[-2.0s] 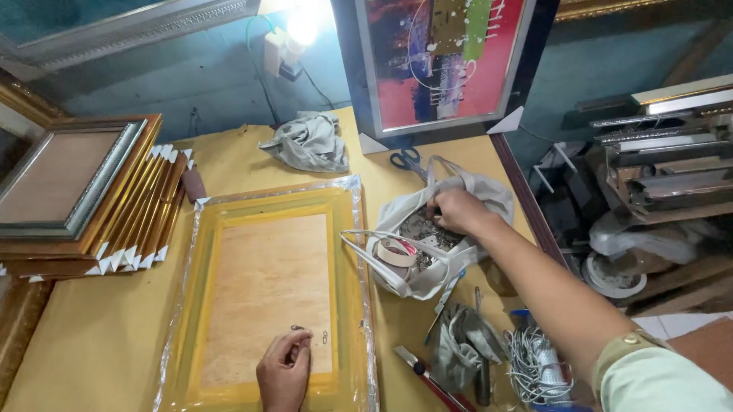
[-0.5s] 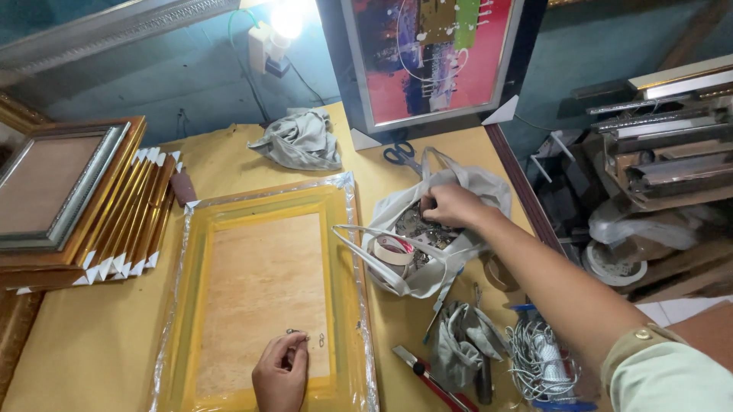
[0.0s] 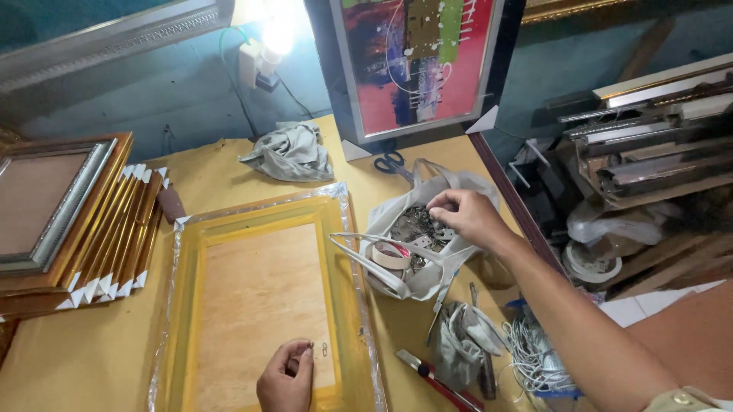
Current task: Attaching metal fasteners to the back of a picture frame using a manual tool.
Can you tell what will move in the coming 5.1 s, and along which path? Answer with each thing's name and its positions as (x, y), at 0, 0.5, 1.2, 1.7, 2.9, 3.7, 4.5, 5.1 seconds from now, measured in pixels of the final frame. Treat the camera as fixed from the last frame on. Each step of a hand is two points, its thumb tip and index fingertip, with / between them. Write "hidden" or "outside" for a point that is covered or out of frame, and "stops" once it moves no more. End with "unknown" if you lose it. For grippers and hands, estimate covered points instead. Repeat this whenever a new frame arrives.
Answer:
screwdriver with red and gray handle: (484, 353) (484, 353) (484, 353) (484, 353) (484, 353) (412, 358) (373, 345) (458, 336)
small gray cloth pouch: (462, 342) (462, 342) (462, 342) (462, 342) (428, 311) (400, 330) stops
small metal hanger: hidden (349, 300) (347, 336) (353, 354) (345, 326) (331, 330) (333, 335) (332, 337)
tiny metal screw: (429, 208) (357, 300) (352, 334) (363, 346) hidden hidden (338, 335) (334, 336)
left hand: (307, 351)/(307, 346) (349, 305)/(347, 297) (348, 345)/(348, 334) (352, 360)/(353, 352) (348, 333)/(341, 325) (327, 339)/(331, 331) (330, 343)/(334, 332) (330, 341)/(334, 338)
right hand: (432, 212)/(429, 213) (369, 311)/(358, 301) (359, 342)/(355, 327) (372, 348)/(374, 335) (432, 318)/(449, 294) (384, 397)/(408, 336) (376, 372)/(372, 350) (452, 355)/(461, 338)

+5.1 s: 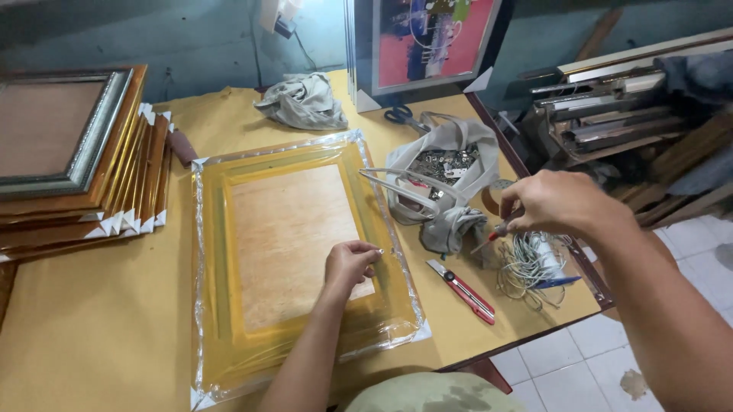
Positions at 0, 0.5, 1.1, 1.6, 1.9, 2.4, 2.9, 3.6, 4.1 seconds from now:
screwdriver with red and gray handle: (498, 231) (456, 218) (499, 189) (404, 236) (397, 216) (401, 222) (393, 227) (394, 228) (407, 243)
small metal hanger: (379, 252) (382, 236) (365, 240) (350, 242) (355, 244) (357, 243) (356, 242) (363, 244) (370, 240)
left hand: (379, 255)/(380, 254) (384, 239)/(383, 235) (453, 238)/(451, 235) (349, 245)/(349, 241) (352, 246)/(353, 244) (354, 246)/(354, 244) (353, 244)/(354, 242) (361, 245)/(359, 243) (370, 244)/(370, 242)
right hand: (507, 234)/(509, 224) (481, 218)/(465, 232) (493, 208)/(484, 201) (389, 266)/(409, 243) (380, 239)/(404, 225) (385, 250)/(412, 232) (385, 266)/(406, 238) (383, 270)/(399, 239) (425, 258)/(425, 238)

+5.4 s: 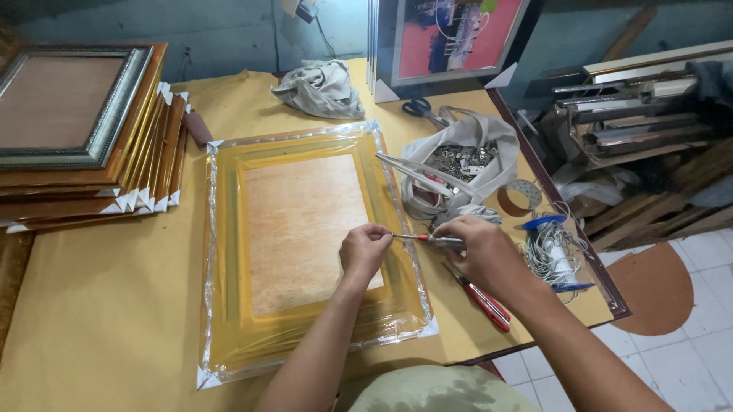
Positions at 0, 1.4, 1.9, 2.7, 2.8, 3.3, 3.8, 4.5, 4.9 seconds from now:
screwdriver with red and gray handle: (431, 239) (415, 224) (414, 221) (417, 224) (418, 224) (415, 226) stops
right hand: (445, 251)/(432, 232) (419, 220)/(410, 219) (415, 220)/(413, 220) (405, 209)/(429, 202) (430, 223)/(420, 188) (417, 219)/(414, 220) (432, 227)/(412, 208) (407, 231)/(432, 222) (416, 226)/(414, 228)

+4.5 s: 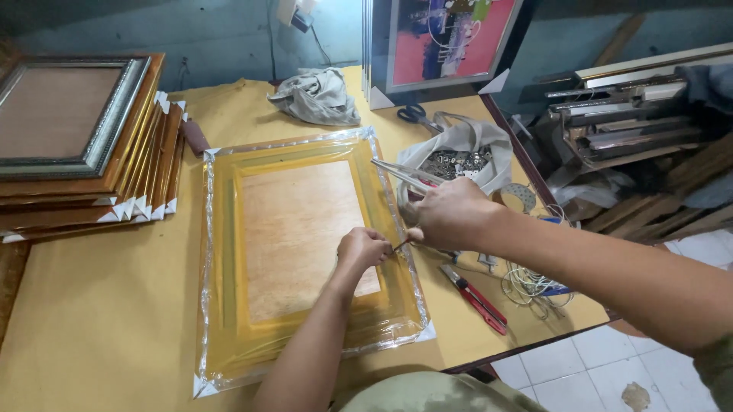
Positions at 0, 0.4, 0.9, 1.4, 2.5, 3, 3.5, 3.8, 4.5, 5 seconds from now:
left hand: (388, 252)/(388, 244) (387, 253)/(389, 245) (387, 252)/(388, 245) (389, 256)/(385, 243) (384, 300)/(401, 278) (367, 267)/(394, 263) (366, 261)/(392, 264) (378, 282)/(391, 281) (396, 258)/(389, 251) (400, 257)/(393, 245)
right hand: (404, 235)/(429, 226) (414, 230)/(412, 233) (421, 223)/(412, 229) (411, 219)/(415, 222) (407, 214)/(423, 227) (408, 212)/(416, 219) (411, 212)/(417, 217) (412, 212)/(416, 216) (419, 229)/(414, 238) (404, 232)/(438, 219)

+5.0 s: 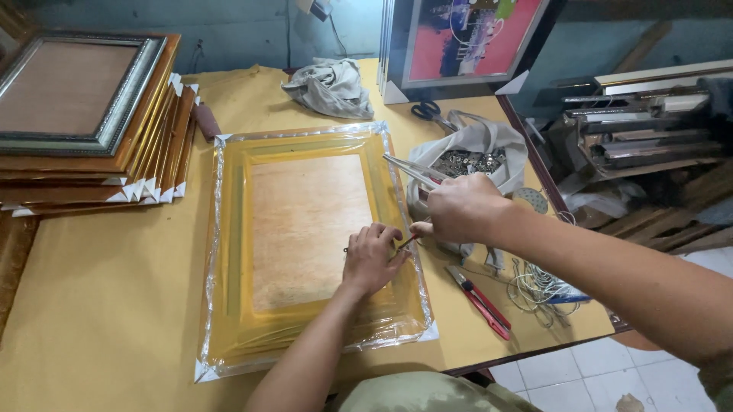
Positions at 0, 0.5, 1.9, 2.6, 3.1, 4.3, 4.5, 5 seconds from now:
right hand: (413, 228)/(447, 217) (421, 227)/(427, 231) (437, 229)/(417, 241) (422, 233)/(433, 218) (423, 230)/(423, 230) (426, 219)/(435, 226) (431, 216)/(436, 220) (426, 237)/(422, 234)

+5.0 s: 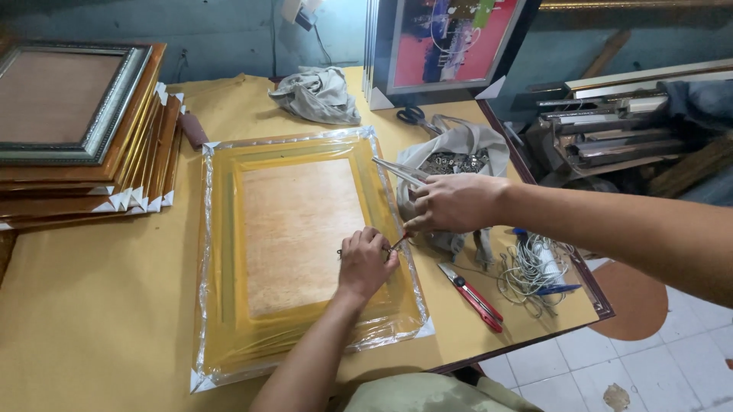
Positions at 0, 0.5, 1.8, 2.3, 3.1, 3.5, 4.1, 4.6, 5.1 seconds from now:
right hand: (420, 232)/(415, 229) (421, 214)/(436, 213) (431, 217)/(422, 227) (416, 204)/(421, 214) (412, 209)/(413, 211) (433, 225)/(424, 208) (414, 206)/(427, 217) (439, 215)/(418, 226) (411, 209)/(432, 216)

